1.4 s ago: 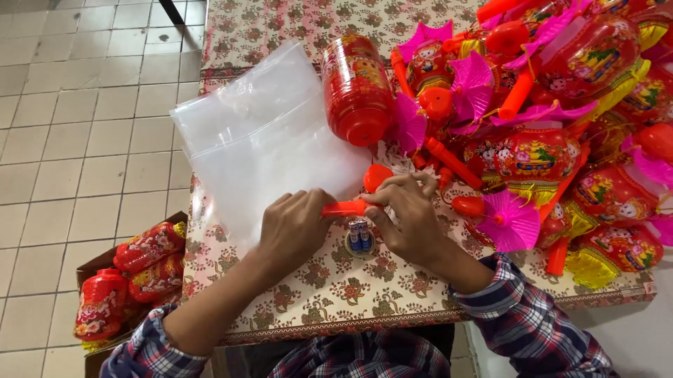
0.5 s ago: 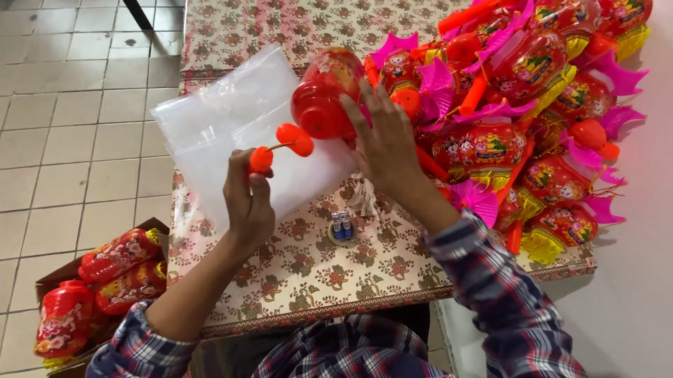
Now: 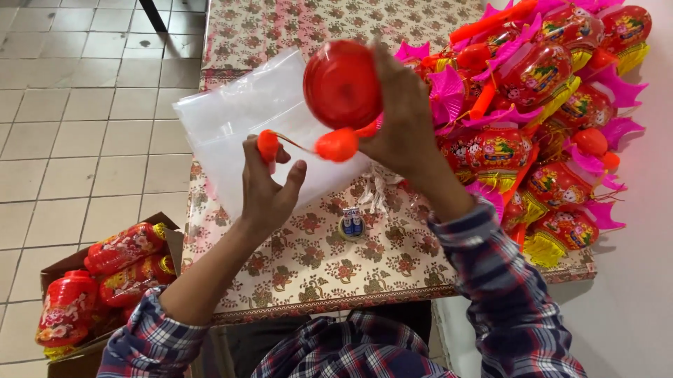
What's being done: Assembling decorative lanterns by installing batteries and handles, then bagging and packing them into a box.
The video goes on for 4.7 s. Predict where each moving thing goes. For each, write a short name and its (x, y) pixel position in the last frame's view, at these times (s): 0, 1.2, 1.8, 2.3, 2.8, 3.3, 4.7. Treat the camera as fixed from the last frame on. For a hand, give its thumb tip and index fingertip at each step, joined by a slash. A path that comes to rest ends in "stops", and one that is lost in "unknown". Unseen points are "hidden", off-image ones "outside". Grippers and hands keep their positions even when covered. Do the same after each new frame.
red lantern with corded handle: (343, 84) (333, 141) (344, 154) (339, 152) (358, 170) (309, 138) (356, 184)
white wiping cloth: (373, 193) (398, 159) (340, 204) (379, 172) (401, 157) (348, 197) (410, 149)
left hand: (301, 161)/(278, 151) (333, 185)/(301, 136) (347, 209)/(317, 155) (332, 196)/(311, 146) (339, 205)/(335, 154) (289, 161)/(290, 128) (316, 193)/(335, 145)
right hand: (340, 136)/(382, 47) (406, 159)/(403, 166) (350, 193)/(342, 161) (367, 170)/(355, 131) (418, 121)/(403, 98) (343, 200)/(334, 171) (386, 153)/(372, 119)

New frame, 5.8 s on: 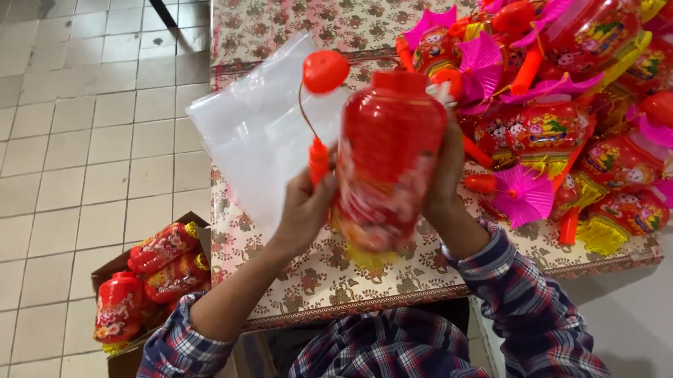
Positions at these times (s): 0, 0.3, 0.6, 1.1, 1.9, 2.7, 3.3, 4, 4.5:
red lantern with corded handle: (387, 163) (367, 165) (339, 159) (372, 174) (347, 139) (348, 154) (358, 142) (366, 166) (296, 126)
white wiping cloth: (440, 94) (437, 131) (369, 238) (398, 177) (346, 198) (370, 179) (392, 154) (374, 179) (351, 215)
left hand: (340, 168)/(357, 156) (374, 220)/(360, 173) (291, 184)/(358, 160) (380, 225)/(349, 180) (339, 182)/(334, 171) (334, 188)/(339, 167) (312, 150)/(325, 124) (370, 217)/(329, 138) (245, 161)/(298, 146)
right hand: (389, 198)/(399, 150) (376, 230)/(353, 210) (394, 204)/(359, 184) (410, 130)/(434, 86) (329, 217)/(367, 149) (361, 158)/(413, 100) (394, 148)/(410, 82) (381, 162)/(383, 115) (357, 233)/(351, 161)

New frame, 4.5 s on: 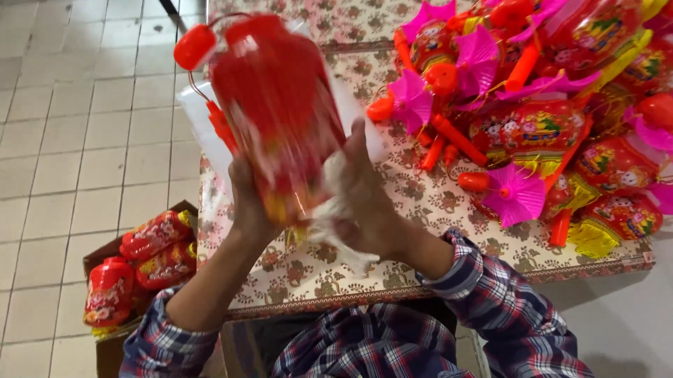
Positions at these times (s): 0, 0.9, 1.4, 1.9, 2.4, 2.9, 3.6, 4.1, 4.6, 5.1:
red lantern with corded handle: (279, 118) (290, 118) (317, 121) (273, 153) (184, 249) (153, 291) (161, 272) (200, 231) (212, 217) (156, 229)
white wiping cloth: (334, 210) (371, 147) (384, 158) (397, 170) (410, 181) stops
clear plastic bag: (210, 131) (210, 131) (210, 131) (210, 131) (210, 131) (210, 131) (299, 128) (324, 119) (373, 82) (276, 126)
left hand: (224, 151)/(284, 138) (259, 148)/(281, 134) (262, 137)/(283, 107) (233, 195)/(199, 138) (166, 308)/(121, 266) (73, 361)/(133, 305) (152, 325)/(140, 273) (169, 277)/(193, 218) (186, 252)/(212, 209) (124, 270)/(155, 226)
right hand: (338, 229)/(333, 155) (377, 143)/(377, 139) (345, 162)/(365, 99) (311, 203)/(337, 135) (238, 292)/(244, 221) (207, 341)/(220, 250) (282, 202)/(288, 199) (316, 151)/(313, 145) (421, 57)/(404, 53) (257, 223)/(283, 216)

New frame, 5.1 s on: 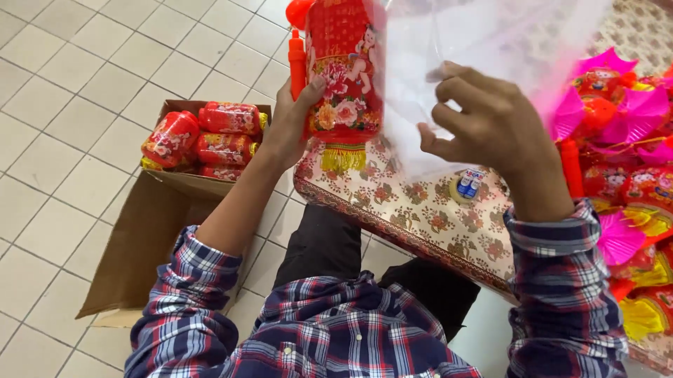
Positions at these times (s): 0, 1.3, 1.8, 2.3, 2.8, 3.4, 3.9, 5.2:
red lantern with corded handle: (344, 71) (323, 180) (343, 190) (376, 154) (388, 137) (395, 118) (401, 99) (447, 74)
clear plastic bag: (478, 53) (430, 84) (427, 73) (431, 78) (435, 83) (424, 85) (414, 88) (434, 100)
left hand: (320, 80)/(328, 75) (317, 195)/(323, 154) (342, 213)/(337, 180) (371, 175)/(374, 119) (390, 158)/(372, 96) (361, 83)/(366, 113) (316, 72)/(361, 88) (380, 143)/(382, 148)
right hand: (419, 116)/(446, 121) (406, 150)/(411, 148) (419, 133)/(419, 131) (442, 126)/(430, 121) (410, 141)/(405, 134) (382, 177)/(399, 120) (394, 160)/(395, 133) (468, 131)/(473, 94)

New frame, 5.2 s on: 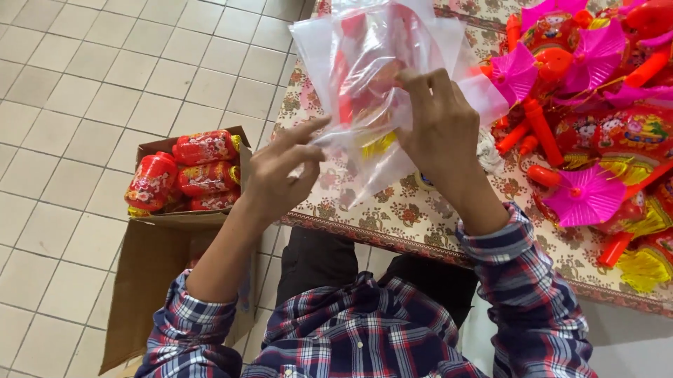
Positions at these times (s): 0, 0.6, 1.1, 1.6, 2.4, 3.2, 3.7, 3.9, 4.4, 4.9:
red lantern with corded handle: (370, 69) (372, 70) (386, 66) (386, 76) (358, 95) (387, 26) (396, 98) (389, 93) (371, 65) (360, 71)
clear plastic bag: (373, 94) (372, 93) (381, 88) (372, 106) (330, 100) (353, 20) (392, 72) (388, 69) (377, 57) (367, 59)
left hand: (321, 155)/(321, 161) (300, 144)/(301, 140) (297, 154)/(304, 146) (269, 151)/(280, 144) (239, 93)/(206, 9) (336, 104)/(308, 39) (348, 90)/(329, 13) (330, 68)/(328, 15) (288, 10)/(280, 5) outside/(274, 14)
right hand: (415, 118)/(403, 83) (430, 130)/(430, 77) (435, 160)/(438, 159) (457, 222)/(427, 183) (375, 144)/(369, 57) (349, 75)/(417, 41) outside (481, 14)/(467, 43) outside outside

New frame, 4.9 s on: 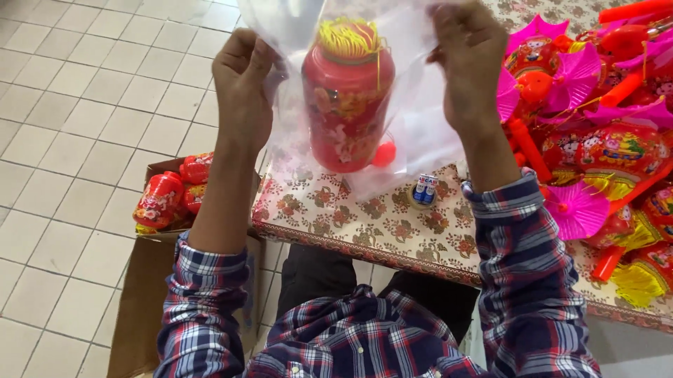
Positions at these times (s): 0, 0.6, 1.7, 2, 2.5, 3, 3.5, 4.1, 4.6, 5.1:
red lantern with corded handle: (347, 100) (341, 98) (333, 116) (336, 125) (347, 122) (363, 118) (328, 114) (339, 107) (297, 116) (143, 188)
clear plastic bag: (352, 89) (351, 88) (343, 95) (342, 102) (351, 114) (362, 122) (333, 124) (337, 117) (300, 123) (149, 198)
left hand: (267, 41)/(268, 52) (250, 28)/(255, 36) (247, 39)/(236, 19) (246, 43)/(249, 29) (243, 39)/(256, 47) (282, 35)/(295, 26) (254, 60)/(273, 75) (267, 65)/(287, 65) (234, 78)/(187, 48) (85, 191)/(73, 175)
right hand: (435, 11)/(432, 13) outside/(472, 5) (467, 30)/(452, 12) (450, 25)/(448, 11) (457, 22)/(453, 29) (445, 25)/(450, 26) (421, 62)/(403, 58) (384, 72)/(400, 58) (358, 72)/(373, 56) (169, 127)/(177, 120)

